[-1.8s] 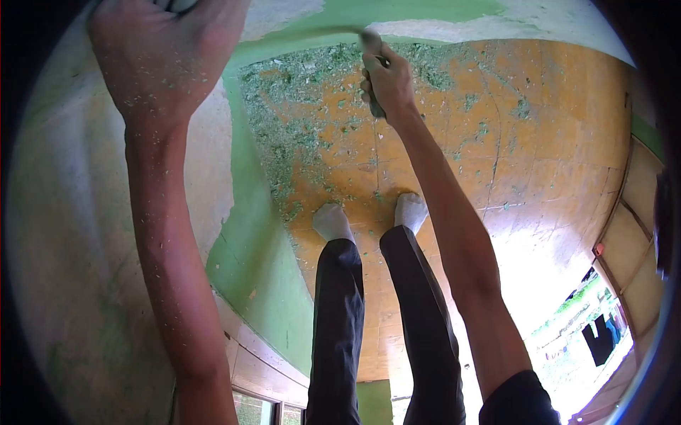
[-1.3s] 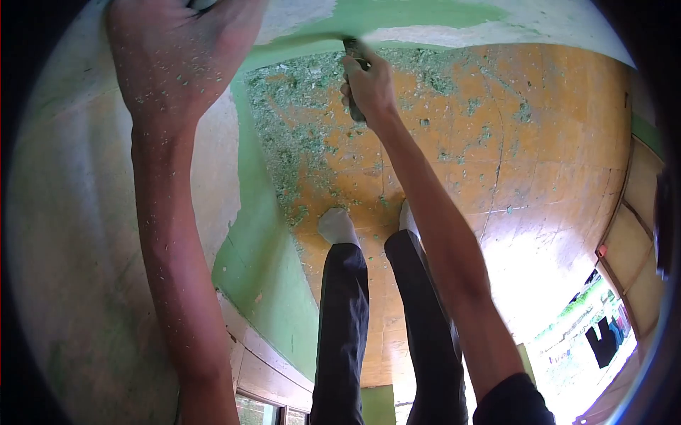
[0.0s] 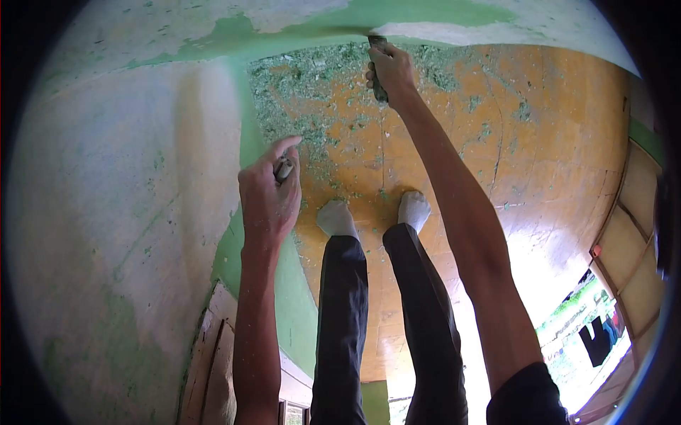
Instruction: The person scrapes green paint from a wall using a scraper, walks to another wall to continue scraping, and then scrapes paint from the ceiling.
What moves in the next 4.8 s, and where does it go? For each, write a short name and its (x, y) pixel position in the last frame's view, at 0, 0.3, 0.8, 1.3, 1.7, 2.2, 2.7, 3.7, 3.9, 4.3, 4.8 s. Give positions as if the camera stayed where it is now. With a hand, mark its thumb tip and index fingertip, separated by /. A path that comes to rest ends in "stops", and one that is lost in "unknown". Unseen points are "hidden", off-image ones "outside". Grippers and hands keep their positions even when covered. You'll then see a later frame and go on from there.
paint scraper with dark green handle: (379, 68) (389, 75) (402, 77) (390, 78) (389, 77) (378, 76) (432, 213) (438, 340) (469, 334) (500, 290) (417, 55)
rolled gray sandpaper: (283, 170) (328, 132) (375, 40) (364, 46) (352, 40) (343, 40) (377, 90) (470, 345) (497, 339) (563, 300) hidden
left hand: (296, 151)/(299, 143) (345, 122)/(341, 124) (399, 35)/(404, 45) (389, 47)/(394, 49) (378, 41)/(385, 38) (365, 43)/(372, 40) (351, 215)/(349, 223) (433, 310)/(457, 302) (445, 315)/(472, 295) (467, 287)/(473, 242) (397, 44)/(365, 36)
right hand: (370, 51)/(369, 54) (379, 62)/(378, 64) (398, 53)/(387, 58) (392, 63)/(383, 65) (389, 57)/(383, 66) (367, 61)/(363, 59) (427, 216)/(427, 189) (474, 394)/(464, 365) (510, 377)/(498, 348) (561, 318)/(553, 302) (509, 165)/(510, 176)

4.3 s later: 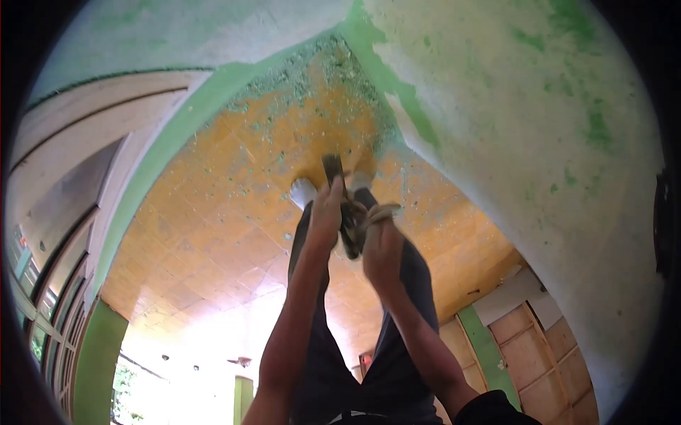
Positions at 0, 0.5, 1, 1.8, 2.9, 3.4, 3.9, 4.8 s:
paint scraper with dark green handle: (342, 206) (391, 122) (392, 126) (385, 125) (383, 123) (391, 125) stops
rolled gray sandpaper: (378, 214) hidden hidden hidden hidden hidden (355, 201) (355, 197)
left hand: (336, 182)/(346, 176) (391, 110)/(387, 94) (397, 101)/(394, 100) (393, 103)/(391, 103) (391, 104)/(391, 103) (395, 105)/(389, 97) (392, 109)/(392, 96) (389, 111)/(390, 98)
right hand: (373, 222)/(371, 215) (372, 195)/(367, 202) (368, 195)/(364, 201) (371, 192)/(370, 200) (364, 204)/(368, 204) (363, 208)/(368, 207) (362, 222)/(366, 208) (361, 211)/(365, 206)

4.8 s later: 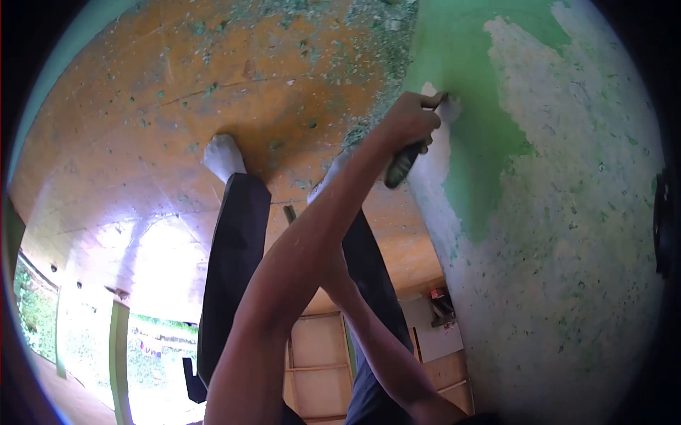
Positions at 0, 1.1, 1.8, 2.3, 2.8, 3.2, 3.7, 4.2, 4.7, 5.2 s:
paint scraper with dark green handle: (415, 142) (415, 152) (416, 132) (409, 140) (409, 133) (409, 150) (408, 138) (403, 121) (400, 132) (403, 135)
rolled gray sandpaper: (292, 217) hidden (470, 214) (468, 222) (450, 224) (458, 222) (444, 220) (443, 220) (448, 218) (448, 218)
left hand: (430, 124)/(439, 103) (437, 131)/(443, 108) (425, 109)/(431, 91) (431, 116)/(421, 95) (431, 117)/(431, 97) (437, 124)/(441, 105) (432, 119)/(429, 105) (424, 108)/(415, 100) (431, 113)/(423, 103) (437, 112)/(431, 104)
right hand: (293, 245)/(301, 236) (351, 222)/(349, 227) (470, 228)/(459, 217) (466, 237)/(454, 228) (451, 239)/(437, 232) (459, 237)/(446, 229) (448, 233)/(433, 228) stops

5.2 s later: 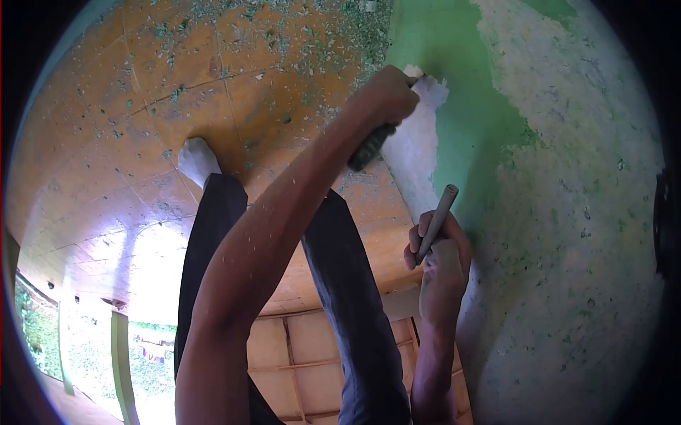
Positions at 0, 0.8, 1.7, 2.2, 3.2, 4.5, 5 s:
paint scraper with dark green handle: (383, 125) (380, 104) (399, 146) (399, 141) (378, 118) (385, 106) (397, 121)
rolled gray sandpaper: (436, 223) (430, 218) (425, 238) (420, 234) (420, 226) (412, 224) (415, 228)
left hand: (420, 97)/(414, 89) (407, 85)/(402, 78) (458, 113)/(445, 102) (455, 112)/(439, 110) (431, 95)/(419, 89) (422, 80)/(406, 87) (432, 80)/(423, 83)
right hand: (437, 241)/(421, 238) (431, 239)/(416, 235) (429, 255)/(414, 251) (425, 253)/(408, 249) (424, 245)/(412, 243) (418, 242)/(406, 244) (420, 247)/(412, 249)

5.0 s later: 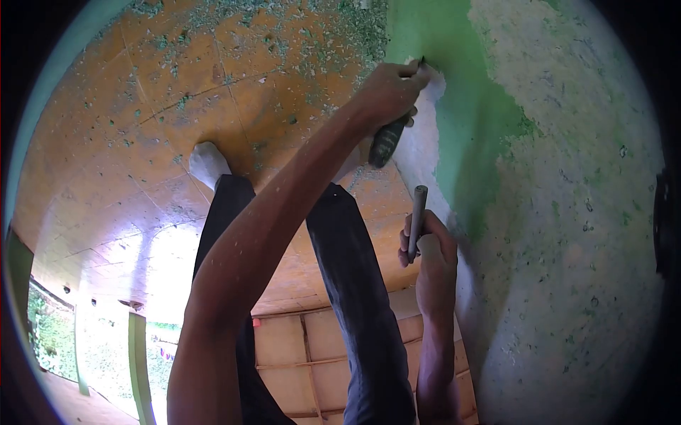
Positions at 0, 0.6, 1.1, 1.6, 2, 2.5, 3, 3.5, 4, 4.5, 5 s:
paint scraper with dark green handle: (396, 117) (382, 115) (377, 97) (372, 96) (374, 110) (376, 102) (379, 111) (373, 96) (370, 116) (380, 127) (374, 131)
rolled gray sandpaper: (416, 223) (408, 219) (405, 216) (405, 209) (405, 215) (405, 218) (408, 215) (411, 220) (412, 217) (391, 215) (394, 223)
left hand: (427, 73)/(421, 77) (420, 74)/(414, 79) (412, 69)/(405, 75) (404, 65)/(401, 73) (402, 77)/(400, 84) (402, 67)/(401, 72) (405, 75)/(400, 80) (410, 76)/(400, 75) (404, 91)/(401, 89) (404, 105)/(401, 109) (403, 117)/(403, 110)
right hand: (422, 242)/(412, 244) (415, 237)/(405, 241) (415, 235)/(403, 238) (412, 228)/(402, 233) (414, 235)/(404, 239) (411, 239)/(400, 241) (414, 233)/(402, 234) (419, 239)/(409, 241) (418, 231)/(406, 234) (402, 227)/(392, 234) (404, 235)/(392, 239)

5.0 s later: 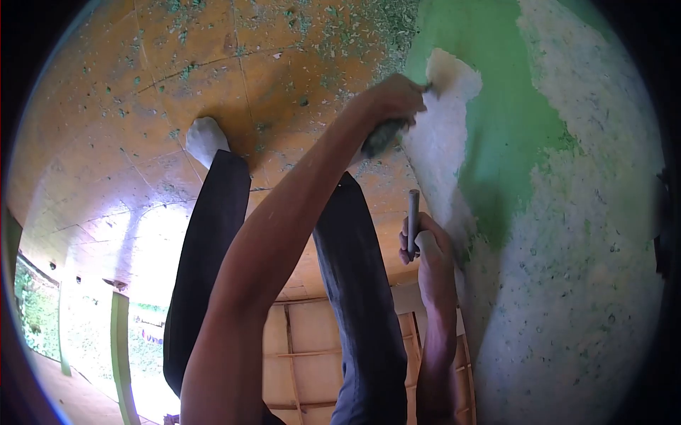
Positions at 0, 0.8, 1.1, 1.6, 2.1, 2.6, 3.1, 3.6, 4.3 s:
paint scraper with dark green handle: (394, 123) (391, 128) (397, 120) (385, 104) (130, 216) (318, 142) (389, 146) (391, 131) (341, 144)
rolled gray sandpaper: (413, 223) (410, 225) (419, 224) (424, 222) (386, 355) (385, 294) (399, 287) (417, 287) (434, 354)
left hand: (428, 113)/(427, 105) (426, 113)/(424, 104) (427, 102)/(425, 90) (399, 90)/(401, 84) (139, 197)/(141, 169) (344, 125)/(346, 95) (416, 135)/(422, 116) (412, 123)/(418, 103) (362, 120)/(370, 87)
right hand: (421, 237)/(409, 241) (418, 239)/(406, 242) (427, 238)/(414, 241) (431, 238)/(419, 243) (398, 362)/(387, 366) (396, 302)/(387, 306) (407, 296)/(398, 298) (423, 301)/(415, 302) (437, 364)/(428, 364)

